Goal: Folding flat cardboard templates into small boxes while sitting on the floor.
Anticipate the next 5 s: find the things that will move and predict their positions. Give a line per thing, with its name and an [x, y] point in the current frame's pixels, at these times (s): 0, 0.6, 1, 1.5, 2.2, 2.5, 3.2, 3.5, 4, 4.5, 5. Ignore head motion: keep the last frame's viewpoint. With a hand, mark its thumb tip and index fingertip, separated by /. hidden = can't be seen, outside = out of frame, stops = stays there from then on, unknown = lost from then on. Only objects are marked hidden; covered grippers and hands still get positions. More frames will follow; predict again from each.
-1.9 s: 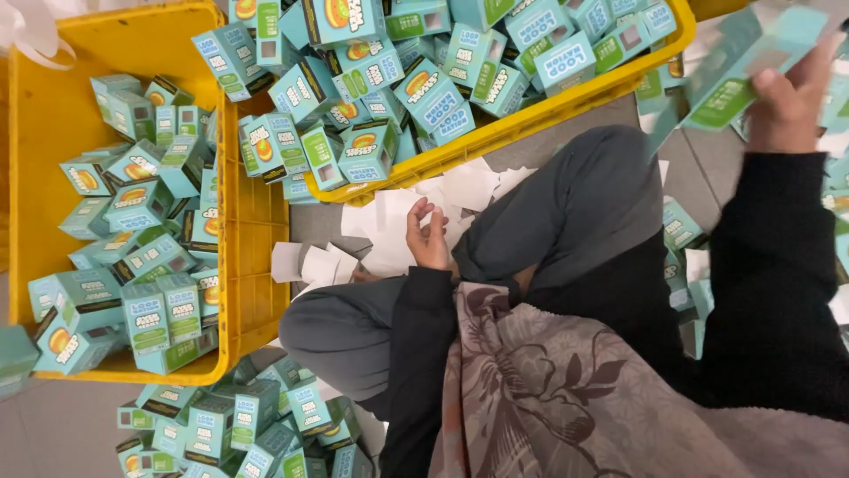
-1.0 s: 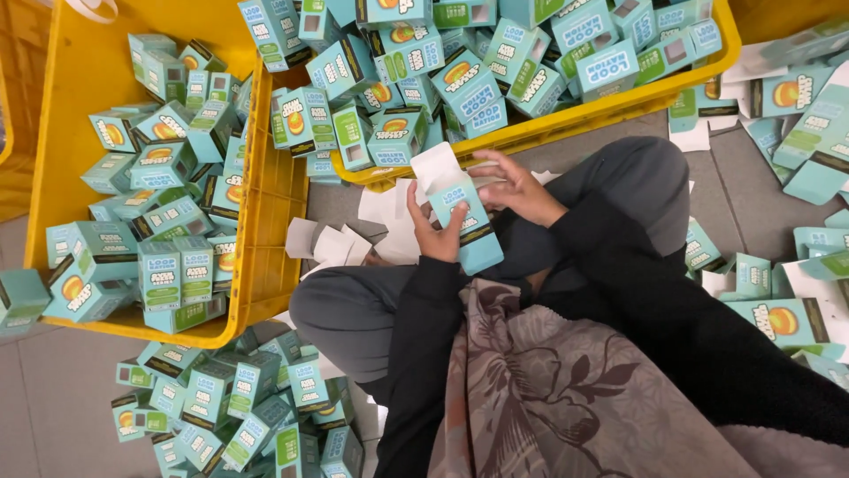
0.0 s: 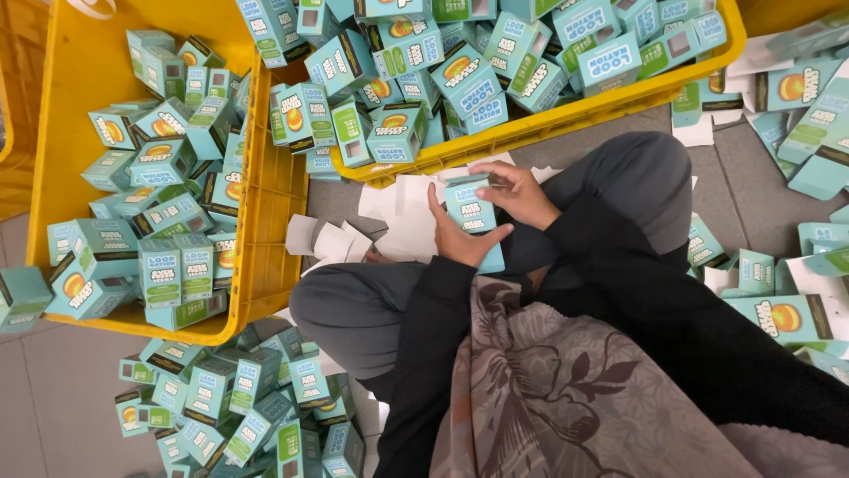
teal printed cardboard box: [472, 215] [480, 211] [470, 206] [474, 208] [471, 208] [478, 215] [475, 217] [475, 214] [475, 213] [474, 215] [450, 209]
left hand: [512, 225]/[430, 182] [505, 231]/[437, 180] [478, 209]/[437, 190] [429, 193]/[491, 208] [484, 218]/[463, 204] [485, 212]/[430, 175] [511, 230]/[442, 181] [501, 234]/[446, 180] [499, 234]/[446, 182] [496, 232]/[443, 182] [481, 215]/[410, 188]
right hand: [475, 193]/[471, 169] [483, 176]/[477, 173] [493, 168]/[479, 150] [478, 212]/[467, 172] [482, 191]/[483, 153] [481, 187]/[476, 165] [473, 205]/[482, 184] [484, 182]/[486, 178] [481, 180]/[472, 175] [474, 206]/[462, 179] [482, 184]/[482, 143]

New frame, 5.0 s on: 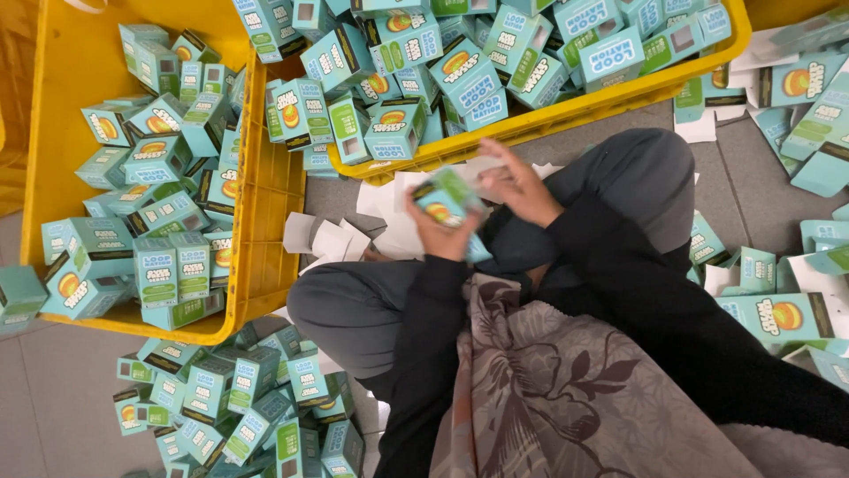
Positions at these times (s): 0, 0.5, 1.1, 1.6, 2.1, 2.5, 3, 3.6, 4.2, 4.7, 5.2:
teal printed cardboard box: [448, 206] [375, 221] [406, 211] [440, 231] [440, 225] [453, 227] [452, 228] [438, 217] [438, 217] [433, 176] [425, 175]
white cardboard insert: hidden [484, 178] [470, 179] [456, 178] [481, 171] [465, 177] [467, 181] [487, 179] [519, 164] [515, 166] [548, 163]
left hand: [480, 212]/[408, 185] [337, 209]/[374, 192] [381, 199]/[398, 190] [420, 218]/[447, 184] [422, 218]/[442, 188] [448, 216]/[450, 185] [441, 213]/[451, 194] [403, 190]/[435, 183] [404, 179]/[439, 179] [389, 172]/[405, 155] [384, 163]/[411, 144]
right hand: [481, 180]/[480, 138] [492, 201]/[504, 159] [505, 191]/[480, 147] [481, 212]/[467, 144] [492, 169]/[495, 150] [478, 190]/[477, 172] [477, 196]/[475, 177] [490, 182]/[486, 146] [525, 177]/[533, 161] [524, 180]/[517, 165] [551, 180]/[568, 136]

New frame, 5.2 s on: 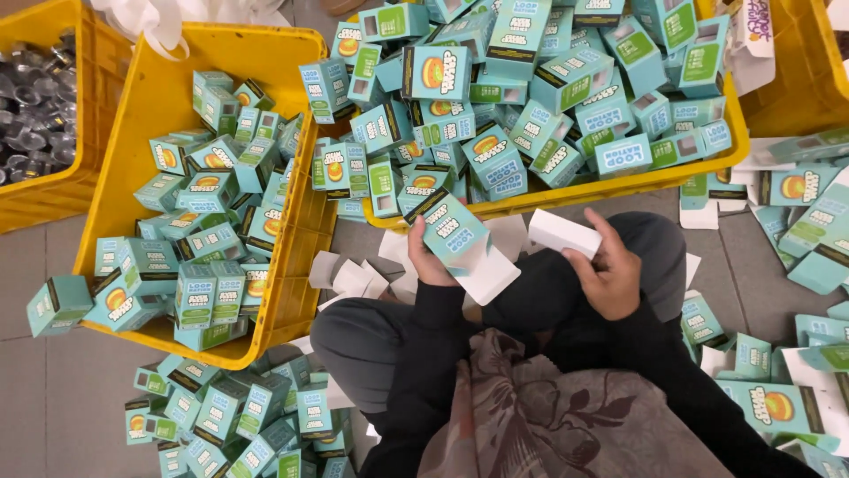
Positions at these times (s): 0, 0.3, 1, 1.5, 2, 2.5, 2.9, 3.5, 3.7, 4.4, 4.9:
teal printed cardboard box: [451, 232] [448, 231] [437, 242] [442, 247] [449, 256] [458, 253] [473, 242] [479, 245] [478, 246] stops
white cardboard insert: [564, 235] [523, 265] [510, 246] [505, 254] [500, 249] [497, 245] [495, 242] [485, 248] [481, 250] [467, 259] hidden
left hand: [416, 218]/[441, 203] [417, 219]/[439, 207] [409, 240]/[419, 222] [412, 250]/[415, 223] [425, 260]/[415, 232] [426, 255]/[446, 238] [422, 224]/[465, 218] [451, 219]/[481, 217] [448, 227]/[474, 225] [500, 262]/[461, 237] [494, 262]/[466, 233]
right hand: [565, 250]/[583, 214] [524, 274]/[531, 260] [522, 256]/[521, 240] [513, 263]/[509, 245] [502, 260]/[521, 258] [501, 258]/[525, 294] [520, 240]/[508, 232] [519, 249]/[481, 233] [511, 245]/[478, 227] [502, 278]/[497, 219] [485, 239]/[487, 253]

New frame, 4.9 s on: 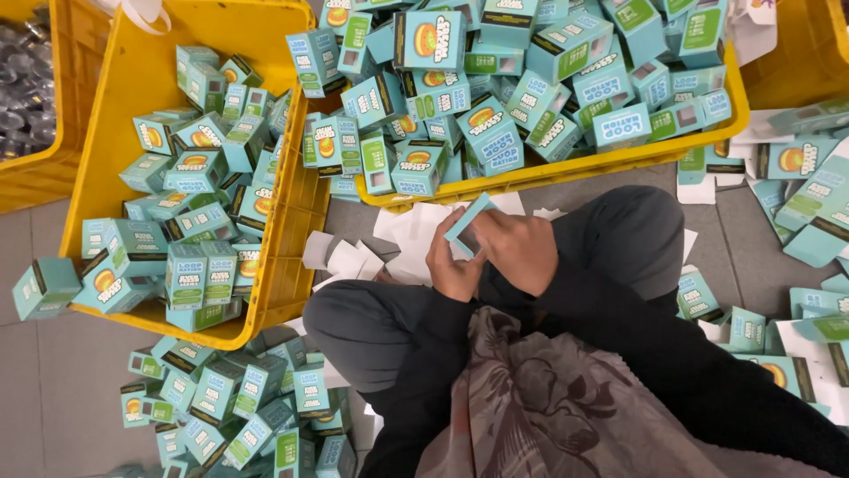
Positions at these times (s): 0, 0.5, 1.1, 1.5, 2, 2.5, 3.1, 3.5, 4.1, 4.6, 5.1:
teal printed cardboard box: [467, 227] [466, 224] [470, 217] [465, 216] [474, 223] [487, 253] [473, 249] [478, 243] [477, 248] [467, 246] [470, 249]
left hand: [489, 239]/[459, 210] [487, 235]/[456, 207] [474, 219]/[455, 206] [472, 223]/[446, 205] [500, 260]/[458, 215] [494, 261]/[462, 224] [514, 273]/[447, 222] [508, 266]/[424, 222] [510, 271]/[425, 222] [501, 261]/[417, 217] [492, 254]/[442, 222]
right hand: [479, 216]/[481, 231] [481, 224]/[467, 228] [484, 228]/[495, 253] [484, 227]/[476, 238] [504, 245]/[497, 202] [506, 246]/[494, 229] [493, 252]/[507, 186] [487, 231]/[485, 223] [478, 224]/[471, 219] [475, 244]/[458, 211] [472, 246]/[470, 220]

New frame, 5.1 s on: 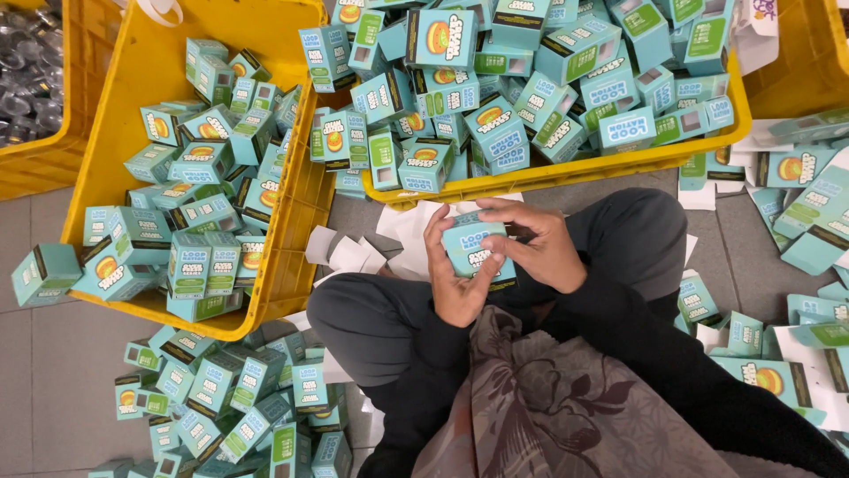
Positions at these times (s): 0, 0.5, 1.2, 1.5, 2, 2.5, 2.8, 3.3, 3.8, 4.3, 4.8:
teal printed cardboard box: [478, 248] [482, 248] [728, 73] [700, 71] [678, 81] stops
teal printed cardboard box: [807, 127] [807, 127] [807, 127] [807, 127] [807, 127] [807, 127] outside outside [513, 208] [489, 214] [512, 259]
left hand: [502, 251]/[453, 217] [508, 252]/[464, 230] [436, 252]/[406, 222] [429, 245]/[408, 225] [428, 245]/[410, 227] [431, 245]/[413, 227] [432, 246]/[414, 227] [437, 244]/[422, 225] [547, 246]/[459, 190] [528, 232]/[447, 197] [496, 238]/[485, 207]
right hand: [482, 242]/[482, 216] [486, 240]/[487, 222] [722, 99]/[782, 44] [721, 68]/[751, 21] [806, 156]/[841, 148] [777, 144]/[808, 150] [820, 111]/outside [805, 201]/[813, 189] [535, 246]/[530, 227] [492, 266]/[515, 207] [526, 227]/[515, 190]

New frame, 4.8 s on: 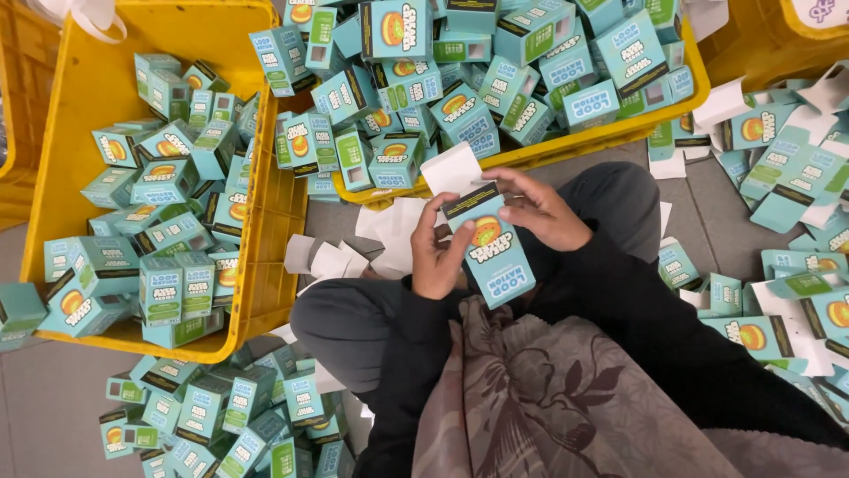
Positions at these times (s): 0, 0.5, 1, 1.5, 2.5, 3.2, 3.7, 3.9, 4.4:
teal printed cardboard box: [487, 244] [484, 270] [473, 260] [464, 241] [457, 241] [447, 239] [355, 224] [346, 234] [342, 234]
left hand: [472, 225]/[458, 195] [469, 236]/[460, 220] [484, 251]/[418, 201] [497, 253]/[422, 198] [492, 256]/[409, 206] [485, 250]/[429, 209] [329, 216]/[351, 212] [321, 228]/[341, 224] [322, 231]/[341, 226]
right hand: [501, 211]/[486, 174] [496, 225]/[500, 224] [492, 225]/[493, 218] [512, 206]/[515, 155] [485, 223]/[471, 209] [474, 222]/[458, 211] [486, 220]/[468, 206] [454, 231]/[438, 209] [438, 213]/[441, 202]

